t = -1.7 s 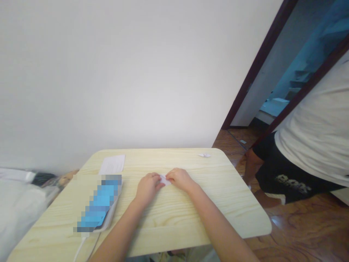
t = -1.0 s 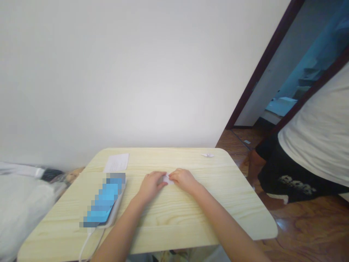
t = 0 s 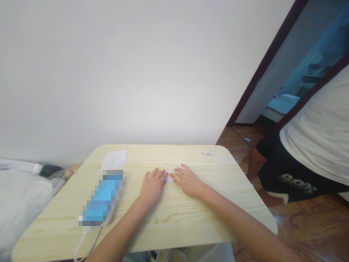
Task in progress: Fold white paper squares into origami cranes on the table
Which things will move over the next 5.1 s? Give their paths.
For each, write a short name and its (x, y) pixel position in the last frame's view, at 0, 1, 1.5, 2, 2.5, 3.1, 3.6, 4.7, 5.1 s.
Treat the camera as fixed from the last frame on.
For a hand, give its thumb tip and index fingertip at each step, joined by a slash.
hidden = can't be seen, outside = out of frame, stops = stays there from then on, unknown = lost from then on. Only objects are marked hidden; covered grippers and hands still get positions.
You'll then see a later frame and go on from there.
left hand: (164, 180)/(169, 174) (162, 177)/(169, 174) (165, 177)/(168, 175) (166, 177)/(167, 174) (166, 177)/(168, 175) (166, 179)/(169, 179) (172, 189)/(171, 178) (168, 187)/(168, 182) (166, 184)/(168, 182)
right hand: (178, 181)/(171, 177) (173, 180)/(170, 178) (170, 173)/(171, 173) (171, 173)/(172, 174) (171, 173)/(173, 173) (171, 173)/(174, 170) (171, 170)/(174, 169) (174, 165)/(173, 165) (174, 178)/(168, 175)

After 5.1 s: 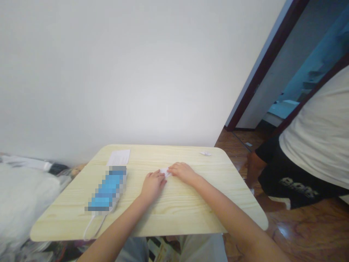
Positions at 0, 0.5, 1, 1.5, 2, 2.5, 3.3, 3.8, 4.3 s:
white origami paper: (166, 173) (167, 170) (171, 172) (173, 171) stops
left hand: (165, 180)/(167, 179) (164, 172)/(165, 173) (164, 166)/(165, 168) (172, 182)/(172, 176) (171, 183)/(172, 174) (172, 184)/(172, 174) (172, 179)/(174, 171) stops
right hand: (173, 175)/(167, 172) (171, 168)/(170, 170) (173, 169)/(172, 164) (176, 169)/(174, 165) (176, 171)/(174, 172) (177, 172)/(174, 173) (180, 172)/(176, 173) (182, 173)/(178, 174) (182, 175)/(177, 172)

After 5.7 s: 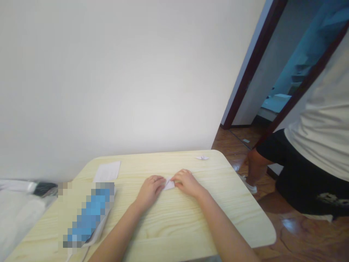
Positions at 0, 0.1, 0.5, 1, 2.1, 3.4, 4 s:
right hand: (177, 184)/(172, 182) (175, 185)/(171, 185) (177, 185)/(170, 181) (170, 181)/(170, 181) stops

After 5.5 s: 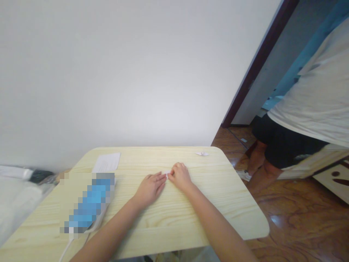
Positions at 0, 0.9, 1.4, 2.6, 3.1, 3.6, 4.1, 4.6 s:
white origami paper: (167, 175) (168, 175) (166, 176) (167, 176) (168, 177) (168, 168) (166, 171) (166, 172)
left hand: (165, 184)/(169, 178) (164, 190)/(169, 179) (164, 190)/(168, 179) (163, 192)/(164, 183) (161, 189)/(163, 181) (163, 170)/(164, 169) stops
right hand: (170, 174)/(172, 174) (172, 173)/(173, 169) (169, 171)/(172, 168) (171, 168)/(175, 164) (174, 179)/(167, 171) (170, 173)/(170, 166) (167, 174)/(169, 173) (166, 174)/(169, 174)

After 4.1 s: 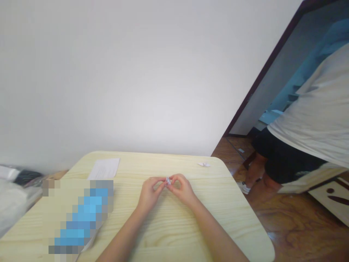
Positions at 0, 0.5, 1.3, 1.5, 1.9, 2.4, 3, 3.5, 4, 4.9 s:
left hand: (166, 183)/(167, 181) (166, 184)/(165, 182) (165, 186)/(164, 187) (165, 186)/(163, 188) (159, 179)/(159, 181) (157, 179)/(156, 179) (160, 182)/(160, 175) (159, 179)/(161, 184) (155, 186)/(163, 181) (164, 186)/(165, 181)
right hand: (169, 185)/(172, 184) (168, 186)/(171, 186) (171, 184)/(173, 185) (171, 185)/(174, 185) (174, 183)/(175, 182) (179, 175)/(177, 175) (175, 179)/(173, 181) (177, 179)/(176, 179) (172, 178)/(168, 185) (166, 186)/(162, 184)

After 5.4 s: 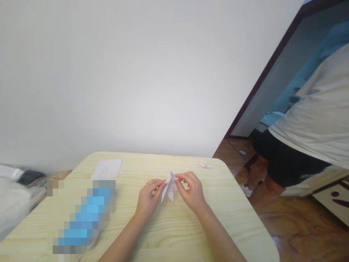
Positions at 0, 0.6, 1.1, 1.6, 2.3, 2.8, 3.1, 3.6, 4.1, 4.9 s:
white origami paper: (170, 187) (169, 191) (171, 192) (172, 195) (176, 193) (174, 195) (174, 194) (172, 190) stops
left hand: (164, 186)/(167, 183) (168, 189)/(170, 188) (168, 190)/(170, 190) (168, 191)/(169, 191) (167, 192)/(173, 190) (168, 191)/(170, 189) (167, 190)/(168, 184) (167, 191)/(169, 186) stops
right hand: (177, 182)/(174, 177) (176, 185)/(174, 186) (176, 185)/(173, 184) (173, 186)/(173, 188) (180, 178)/(179, 180) (178, 182)/(177, 184) (178, 183)/(176, 185) (173, 188)/(172, 187) (174, 187)/(172, 184) (175, 188)/(173, 188)

